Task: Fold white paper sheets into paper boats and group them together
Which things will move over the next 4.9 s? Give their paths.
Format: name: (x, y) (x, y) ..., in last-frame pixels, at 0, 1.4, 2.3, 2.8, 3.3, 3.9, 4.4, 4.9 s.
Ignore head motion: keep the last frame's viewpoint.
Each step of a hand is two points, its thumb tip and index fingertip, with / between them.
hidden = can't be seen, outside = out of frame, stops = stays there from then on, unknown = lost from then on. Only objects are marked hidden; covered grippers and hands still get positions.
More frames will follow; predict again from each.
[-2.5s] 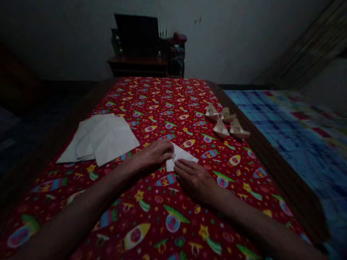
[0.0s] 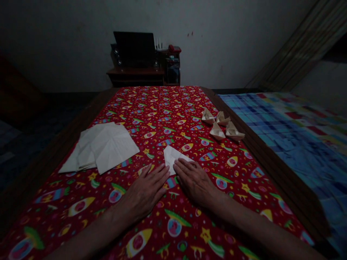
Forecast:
left hand: (165, 190)/(173, 176) (173, 159)/(175, 149) (163, 160)/(169, 158) (174, 182)/(183, 166) (162, 167)/(168, 158) (168, 158)/(171, 150) (164, 151)/(163, 152) (158, 163)/(163, 161)
right hand: (181, 177)/(173, 168) (187, 166)/(189, 161) (186, 173)/(183, 170) (184, 177)/(183, 172) (189, 181)/(184, 175) (186, 169)/(189, 160) (186, 158)/(187, 159) (181, 162)/(181, 161)

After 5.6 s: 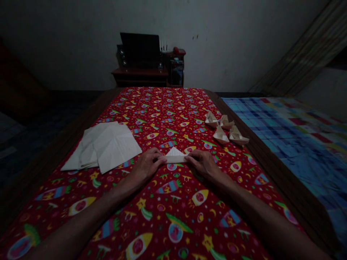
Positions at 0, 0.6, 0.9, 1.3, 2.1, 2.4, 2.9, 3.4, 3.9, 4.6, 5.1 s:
white folded paper sheet: (174, 156) (174, 157) (173, 157) (175, 155) (175, 156) (174, 157) (170, 156) (166, 153) (171, 159) (170, 163) (172, 163)
left hand: (166, 159)/(164, 163) (162, 157)/(158, 163) (161, 158)/(158, 157) (167, 172)/(182, 161) (164, 174)/(177, 162) (160, 175)/(165, 162) (153, 168)/(159, 158) (161, 159)/(160, 145) (163, 159)/(165, 160) (162, 161)/(172, 154) (165, 168)/(171, 165)
right hand: (187, 157)/(188, 161) (186, 155)/(191, 160) (185, 155)/(191, 159) (186, 155)/(190, 159) (185, 174)/(177, 163) (190, 173)/(182, 164) (179, 164)/(176, 164) (176, 156)/(176, 157) (177, 157)/(176, 154) (180, 163)/(174, 157) (182, 164)/(175, 159)

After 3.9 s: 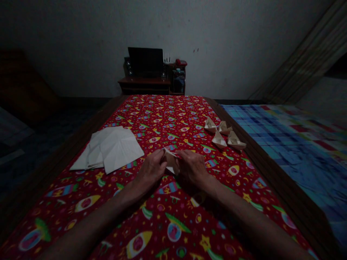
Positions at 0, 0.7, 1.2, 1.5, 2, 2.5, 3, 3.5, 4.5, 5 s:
left hand: (163, 161)/(166, 162) (163, 163)/(172, 157) (165, 170)/(171, 167) (168, 173)/(176, 167) (166, 171)/(174, 168) (165, 174)/(168, 169) (164, 169)/(170, 157) (164, 172)/(171, 162) (163, 162)/(159, 166) (172, 175)/(175, 163)
right hand: (177, 159)/(176, 157) (180, 166)/(174, 160) (181, 167)/(176, 162) (180, 166)/(177, 165) (180, 168)/(177, 165) (176, 169)/(173, 167) (175, 171)/(171, 169) (175, 172)/(171, 169) (177, 163)/(180, 166) (177, 163)/(180, 166)

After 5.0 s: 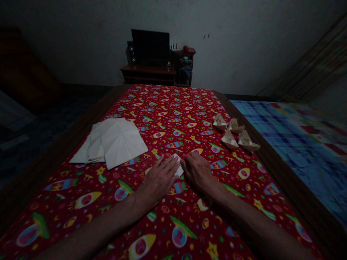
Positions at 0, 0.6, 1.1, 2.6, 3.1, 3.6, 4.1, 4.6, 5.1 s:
white folded paper sheet: (178, 166) (178, 167) (176, 166) (171, 164) (174, 166) (182, 161) (175, 169) stops
left hand: (177, 175)/(182, 162) (180, 182)/(182, 164) (171, 187)/(176, 168) (159, 166)/(166, 158) (171, 160)/(167, 165) (174, 152)/(175, 150) (171, 162)/(170, 165) (171, 179)/(176, 180) (173, 184)/(175, 169)
right hand: (183, 161)/(186, 165) (184, 160)/(187, 163) (194, 180)/(182, 167) (179, 169)/(178, 169) (184, 169)/(180, 170) (185, 154)/(182, 162) (184, 160)/(182, 152) (183, 166)/(183, 169) (185, 175)/(180, 172)

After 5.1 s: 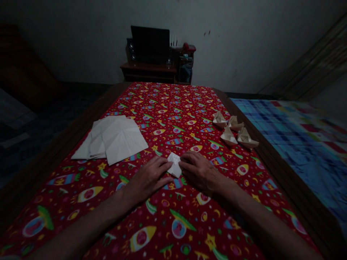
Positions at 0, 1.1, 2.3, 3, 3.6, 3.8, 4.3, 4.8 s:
white folded paper sheet: (174, 165) (172, 160) (174, 159) (172, 160) (170, 157) (171, 157) (170, 156) (172, 160)
left hand: (173, 180)/(175, 165) (166, 163)/(163, 167) (158, 176)/(173, 161) (156, 171)/(168, 167) (166, 157)/(170, 155) (170, 163)/(174, 154) (169, 158)/(171, 144) (165, 158)/(168, 156)
right hand: (184, 171)/(179, 168) (180, 158)/(182, 162) (188, 171)/(177, 162) (184, 168)/(178, 161) (178, 162)/(173, 160) (179, 162)/(172, 157) (176, 158)/(175, 161) (179, 158)/(178, 161)

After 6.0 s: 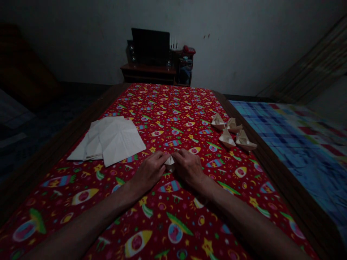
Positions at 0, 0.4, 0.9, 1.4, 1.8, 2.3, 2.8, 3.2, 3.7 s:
white folded paper sheet: (170, 163) (170, 164) (171, 163) (169, 169) (170, 171) (174, 171) (173, 171) (173, 167) (172, 167)
left hand: (163, 164)/(173, 157) (166, 165)/(174, 159) (166, 166)/(174, 160) (167, 156)/(170, 161) (169, 160)/(169, 169) (168, 165)/(171, 163) (165, 164)/(168, 166) (167, 156)/(172, 153) (163, 170)/(173, 154)
right hand: (175, 159)/(173, 158) (177, 164)/(172, 157) (180, 163)/(176, 162) (178, 169)/(171, 163) (180, 170)/(172, 164) (180, 165)/(176, 164) (180, 167)/(176, 167) (183, 164)/(180, 166) (179, 166)/(174, 164)

